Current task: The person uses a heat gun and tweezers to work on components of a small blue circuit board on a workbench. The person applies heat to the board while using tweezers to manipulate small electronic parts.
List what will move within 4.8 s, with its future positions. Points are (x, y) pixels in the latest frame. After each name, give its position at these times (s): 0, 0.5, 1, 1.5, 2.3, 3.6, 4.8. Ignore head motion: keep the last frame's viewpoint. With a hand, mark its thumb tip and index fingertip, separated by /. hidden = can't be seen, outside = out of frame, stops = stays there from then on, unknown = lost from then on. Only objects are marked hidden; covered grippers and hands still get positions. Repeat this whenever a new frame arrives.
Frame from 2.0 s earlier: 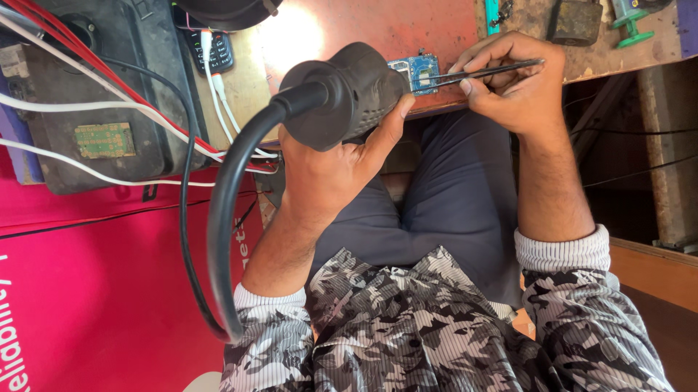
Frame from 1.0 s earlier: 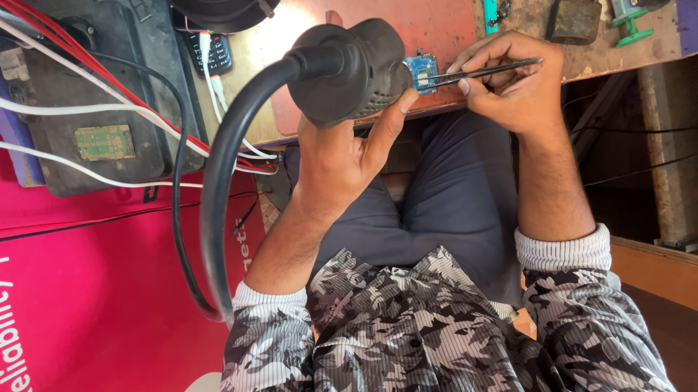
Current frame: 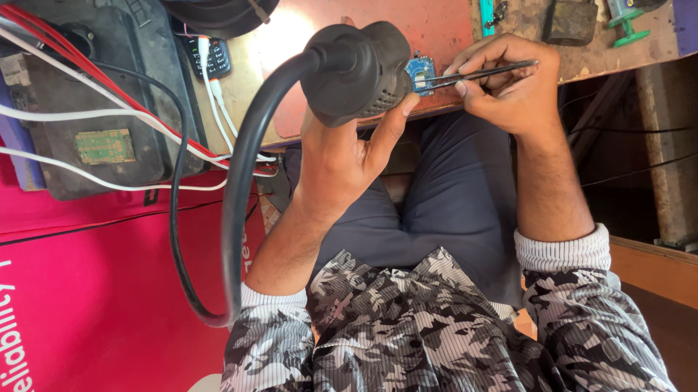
black heat gun: (358, 73) (361, 73) (357, 74) (353, 73) (314, 64) (359, 57) (379, 56)
left hand: (410, 106)/(386, 77) (409, 103)/(382, 70) (409, 107)/(381, 69) (408, 104)/(377, 71) (392, 97)/(359, 76) (404, 100)/(377, 69) (410, 102)/(383, 68)

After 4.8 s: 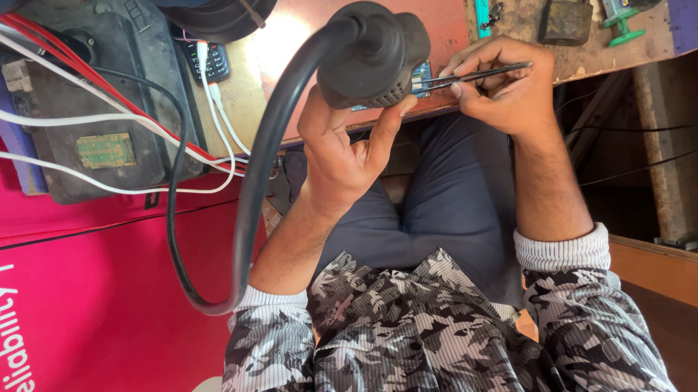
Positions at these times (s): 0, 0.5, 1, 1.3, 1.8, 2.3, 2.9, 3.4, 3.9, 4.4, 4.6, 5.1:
black heat gun: (373, 60) (379, 60) (369, 40) (366, 30) (380, 38) (386, 41) (375, 41) (368, 44) (364, 44) (368, 46) stops
left hand: (405, 105)/(377, 72) (399, 102)/(389, 80) (395, 96)/(333, 59) (399, 88)/(332, 52) (401, 93)/(338, 57) (403, 92)/(357, 55) (401, 92)/(338, 57) (402, 93)/(342, 61) (402, 93)/(334, 64) (403, 95)/(341, 64) (405, 99)/(353, 67) (402, 95)/(351, 68)

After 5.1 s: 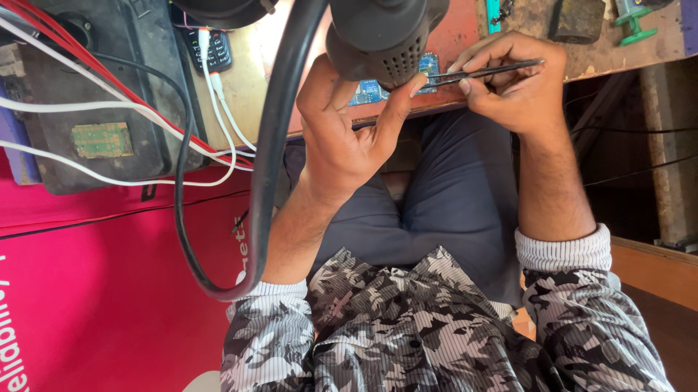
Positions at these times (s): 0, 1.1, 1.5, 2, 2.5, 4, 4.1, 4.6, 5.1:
black heat gun: (383, 35) (387, 34) (387, 30) (384, 29) (398, 29) (404, 30) (405, 30) (395, 30) (395, 32)
left hand: (413, 86)/(362, 55) (411, 88)/(353, 54) (413, 86)/(354, 53) (412, 83)/(351, 50) (413, 86)/(357, 46) (419, 91)/(396, 64) (419, 95)/(395, 63) (414, 91)/(384, 59) (414, 94)/(395, 62)

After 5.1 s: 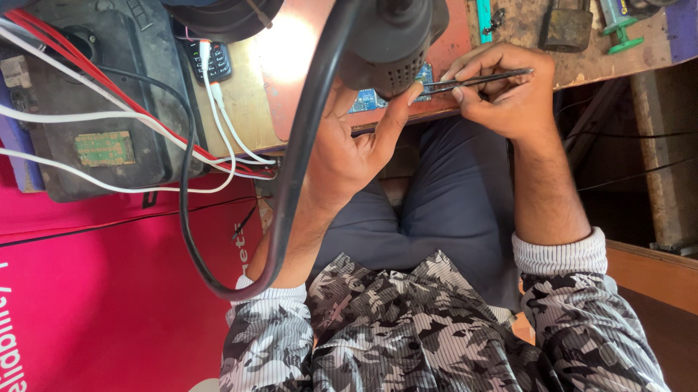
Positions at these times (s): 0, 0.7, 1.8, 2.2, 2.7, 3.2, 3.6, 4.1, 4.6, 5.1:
black heat gun: (389, 42) (389, 42) (382, 41) (379, 40) (371, 42) (371, 44) (377, 44) stops
left hand: (409, 102)/(389, 72) (412, 91)/(355, 56) (409, 94)/(359, 64) (409, 91)/(350, 61) (403, 92)/(336, 62) (402, 93)/(338, 63) (403, 93)/(342, 64) (404, 95)/(349, 62) (408, 95)/(376, 65) (403, 93)/(342, 63)
right hand: (459, 88)/(465, 74) (459, 86)/(465, 74) (459, 86)/(465, 74) (460, 84)/(468, 75) (462, 84)/(471, 75) (461, 82)/(466, 71) (461, 81)/(466, 71) (457, 83)/(465, 72) (460, 77)/(463, 73) (461, 73)/(464, 73)

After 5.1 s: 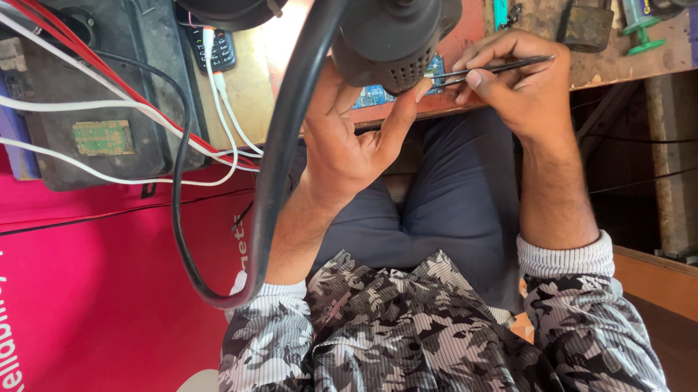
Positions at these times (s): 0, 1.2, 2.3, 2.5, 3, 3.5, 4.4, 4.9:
black heat gun: (393, 39) (414, 40) (422, 40) (416, 44) (411, 37) (408, 36) (409, 39) (410, 43)
left hand: (415, 89)/(356, 56) (430, 95)/(398, 71) (430, 94)/(393, 56) (434, 91)/(390, 54) (430, 96)/(407, 70) (427, 94)/(403, 62) (426, 86)/(384, 51) (430, 84)/(395, 53)

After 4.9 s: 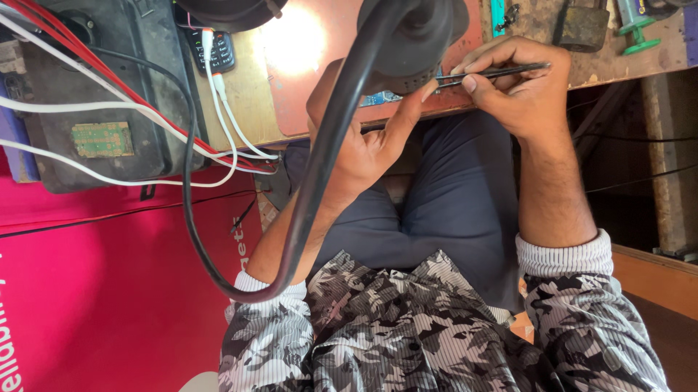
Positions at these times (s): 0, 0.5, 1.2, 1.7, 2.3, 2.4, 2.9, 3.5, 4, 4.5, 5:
black heat gun: (410, 46) (415, 42) (414, 43) (404, 41) (405, 41) (405, 40) (403, 39) (391, 39) (384, 34) (391, 37) (380, 36)
left hand: (430, 86)/(395, 56) (429, 95)/(389, 64) (429, 89)/(390, 57) (426, 96)/(409, 69) (424, 91)/(402, 63) (425, 97)/(406, 69) (425, 97)/(403, 68) (421, 89)/(356, 55) (417, 91)/(353, 55) (423, 91)/(379, 57) (416, 89)/(348, 56)

